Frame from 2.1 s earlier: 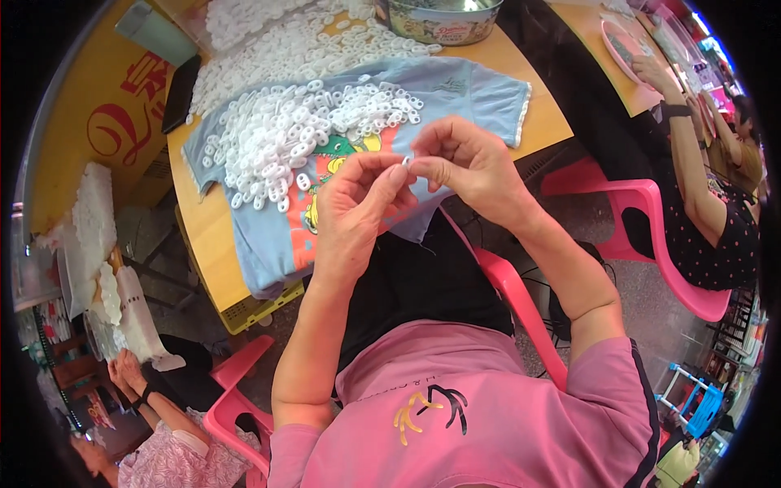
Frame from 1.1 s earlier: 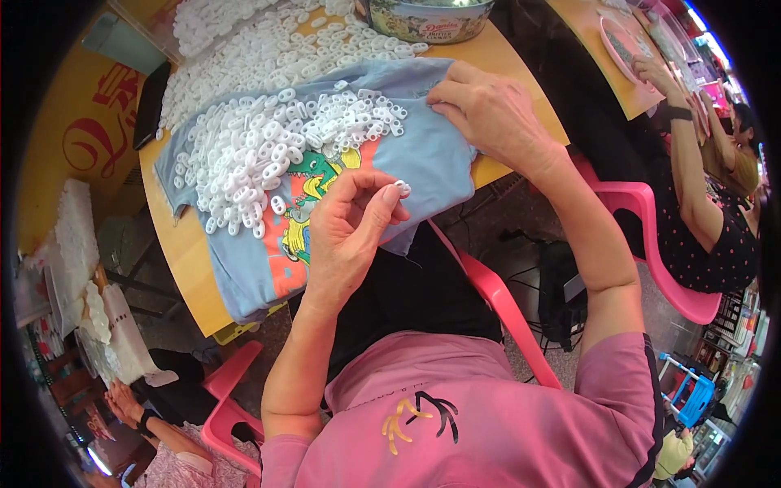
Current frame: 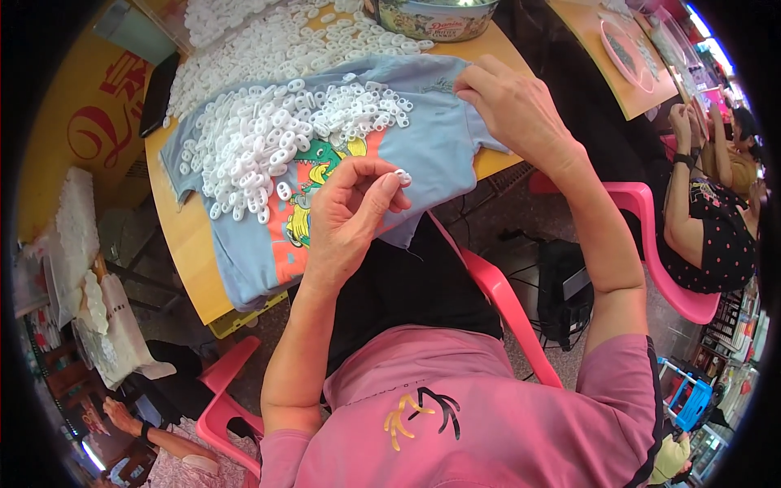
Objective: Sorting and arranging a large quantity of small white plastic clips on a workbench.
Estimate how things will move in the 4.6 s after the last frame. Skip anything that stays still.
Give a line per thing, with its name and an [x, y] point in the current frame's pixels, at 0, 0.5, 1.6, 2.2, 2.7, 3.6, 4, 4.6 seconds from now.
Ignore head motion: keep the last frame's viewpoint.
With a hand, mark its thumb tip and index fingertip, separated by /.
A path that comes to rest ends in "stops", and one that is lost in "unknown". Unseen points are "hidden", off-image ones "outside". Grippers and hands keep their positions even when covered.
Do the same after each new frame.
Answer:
small white plastic clip insert: [403, 178] [398, 173] [383, 179] [378, 178] [383, 165] [383, 191] [351, 230] [247, 267]
left hand: [393, 179]/[397, 172] [387, 173]/[390, 169] [380, 189]/[377, 179] [376, 187]/[373, 181] [382, 171]/[378, 166] [382, 199]/[378, 196] [348, 237]/[349, 231] [244, 273]/[245, 266]
right hand: [468, 93]/[469, 88] [458, 100]/[461, 91] [408, 156]/[389, 157] [401, 169]/[390, 162] [406, 160]/[394, 148] [397, 193]/[402, 191] [370, 230]/[372, 226] [288, 184]/[301, 171]

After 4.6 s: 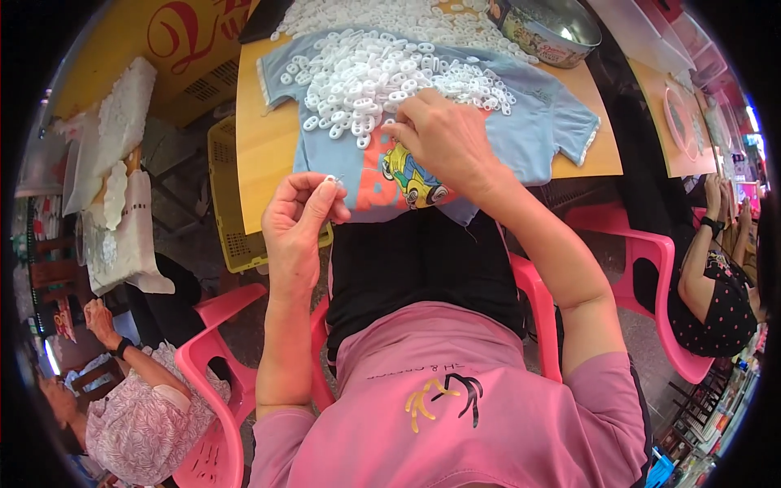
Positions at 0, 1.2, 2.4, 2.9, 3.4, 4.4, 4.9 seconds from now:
small white plastic clip insert: [332, 181] [442, 141] [447, 139] [439, 141] [434, 150] [179, 178] hidden
white oval two-hole clip shell: [388, 123] [456, 139] [454, 134] [442, 138] [434, 150] [179, 177] hidden
left hand: [328, 186]/[329, 180] [442, 144]/[439, 141] [448, 144]/[441, 143] [434, 147]/[438, 148] [428, 172]/[427, 140] [185, 176]/[185, 155] [245, 164]/[226, 140]
right hand: [394, 124]/[408, 119] [471, 144]/[466, 136] [471, 143]/[466, 123] [459, 149]/[455, 131] [457, 151]/[441, 123] [392, 174]/[383, 145] [516, 107]/[519, 99]

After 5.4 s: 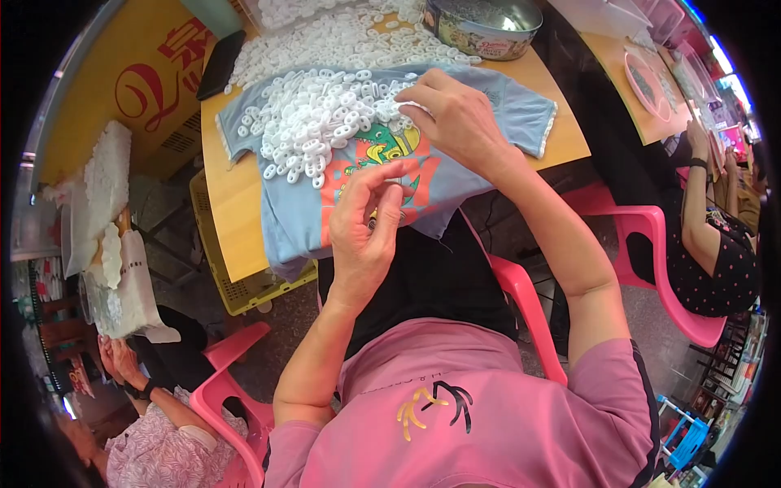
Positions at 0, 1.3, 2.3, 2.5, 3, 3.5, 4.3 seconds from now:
small white plastic clip insert: hidden [398, 156] [430, 161] [421, 160] [419, 159] [422, 157] [424, 168]
left hand: [396, 191]/[401, 167] [386, 154]/[403, 157] [422, 162]/[421, 162] [411, 162]/[411, 161] [411, 158]/[412, 159] [417, 161]/[416, 159] [419, 173]/[416, 167]
right hand: [411, 105]/[412, 99] [412, 150]/[402, 146] [490, 123]/[486, 116] [491, 115]/[491, 106] [493, 109]/[485, 97] [441, 148]/[431, 147] [439, 152]/[429, 159]

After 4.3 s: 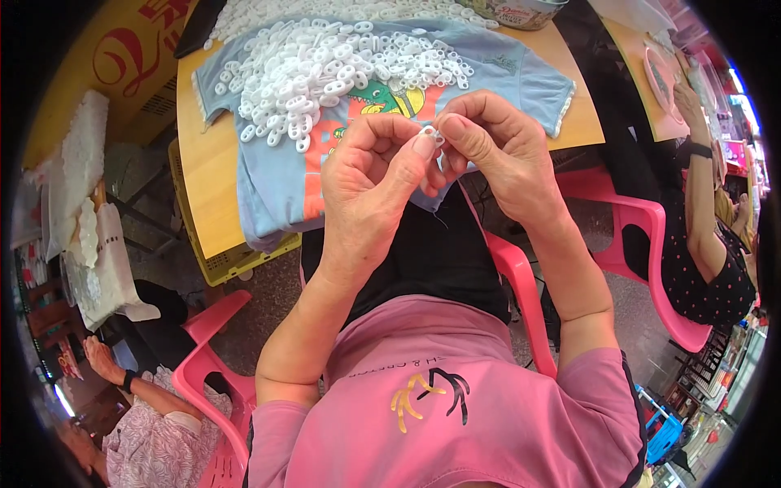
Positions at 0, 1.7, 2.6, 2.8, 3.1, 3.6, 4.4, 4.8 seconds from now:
small white plastic clip insert: [432, 135] [398, 157] [280, 183] [298, 165] [303, 149] [335, 137] [351, 131] [350, 129]
white oval two-hole clip shell: [303, 143] [303, 143] [321, 133] [327, 130] [336, 124] [356, 112] [363, 113] [363, 114]
left hand: [426, 142]/[422, 134] [404, 166]/[401, 160] [272, 188]/[277, 186] [289, 171]/[294, 170] [296, 154]/[300, 148] [325, 142]/[328, 141] [346, 137]/[346, 136] [348, 135]/[345, 136]
right hand: [453, 119]/[438, 125] [419, 152]/[422, 147] [326, 135]/[325, 124] [337, 135]/[332, 125] [359, 140]/[356, 131] [367, 112]/[360, 103] [381, 117]/[375, 100] [383, 122]/[378, 101]

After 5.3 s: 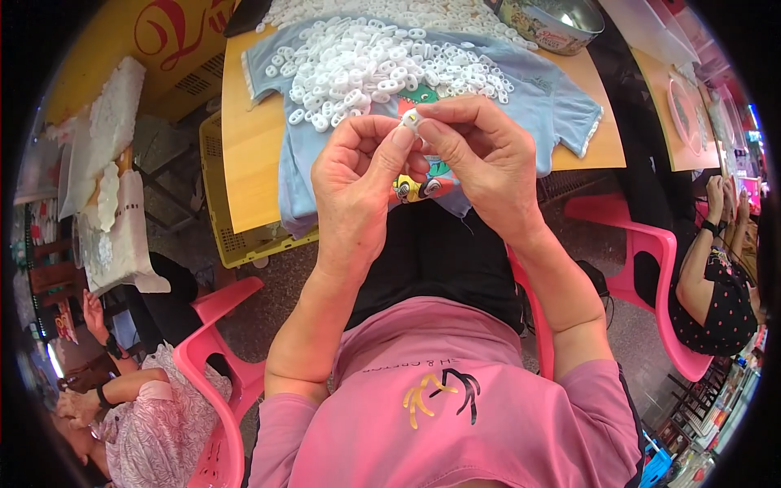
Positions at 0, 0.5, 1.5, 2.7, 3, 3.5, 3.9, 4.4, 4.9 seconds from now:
small white plastic clip insert: [410, 123] [399, 146] [183, 182] hidden hidden hidden hidden hidden hidden
white oval two-hole clip shell: [412, 118] [399, 146] [183, 182] hidden hidden hidden hidden hidden hidden
small white plastic clip insert: hidden hidden hidden [509, 133] [505, 126] [499, 139] [507, 135] [523, 146] [524, 144]
left hand: [403, 129]/[404, 130] [381, 151]/[400, 123] [193, 178]/[181, 169] [495, 138]/[502, 122] [495, 130]/[495, 125] [498, 144]/[494, 141] [501, 132]/[500, 135] [510, 130]/[514, 143] [523, 145]/[524, 141]
right hand: [430, 129]/[424, 109] [424, 142]/[411, 102] [512, 99]/[512, 89] [529, 129]/[510, 118] [523, 132]/[512, 120] [514, 149]/[512, 140] [532, 143]/[525, 136] [531, 148]/[528, 128] [537, 154]/[544, 143]

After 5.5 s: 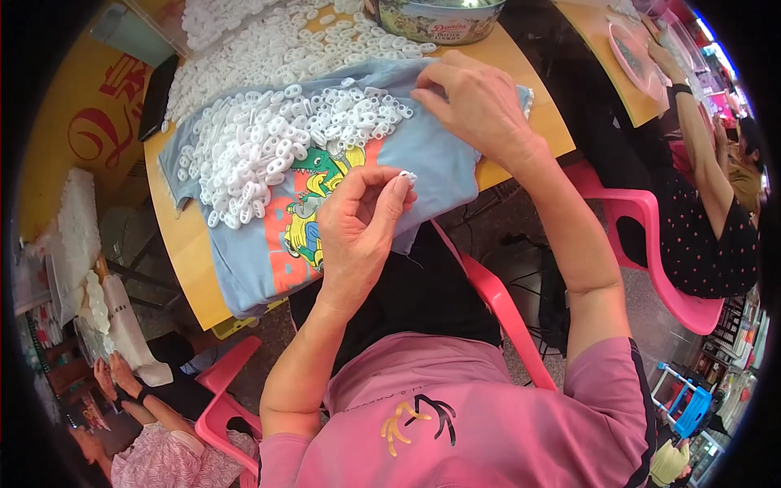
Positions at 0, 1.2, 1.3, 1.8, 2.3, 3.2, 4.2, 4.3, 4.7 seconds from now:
small white plastic clip insert: [408, 177] [405, 174] [404, 176] [394, 181] [384, 189] [395, 197] [366, 194] [372, 199] [379, 216]
left hand: [404, 182]/[405, 179] [397, 181]/[399, 173] [395, 184]/[397, 174] [385, 190]/[385, 180] [379, 196]/[376, 192] [386, 207]/[386, 195] [358, 197]/[360, 193] [360, 206]/[364, 201] [373, 223]/[377, 219]
right hand: [424, 89]/[430, 81] [428, 145]/[407, 154] [427, 149]/[406, 157] [416, 161]/[397, 161] [418, 182]/[416, 174] [419, 176]/[404, 173] [402, 179]/[388, 174] [395, 184]/[390, 176] [385, 211]/[393, 206]

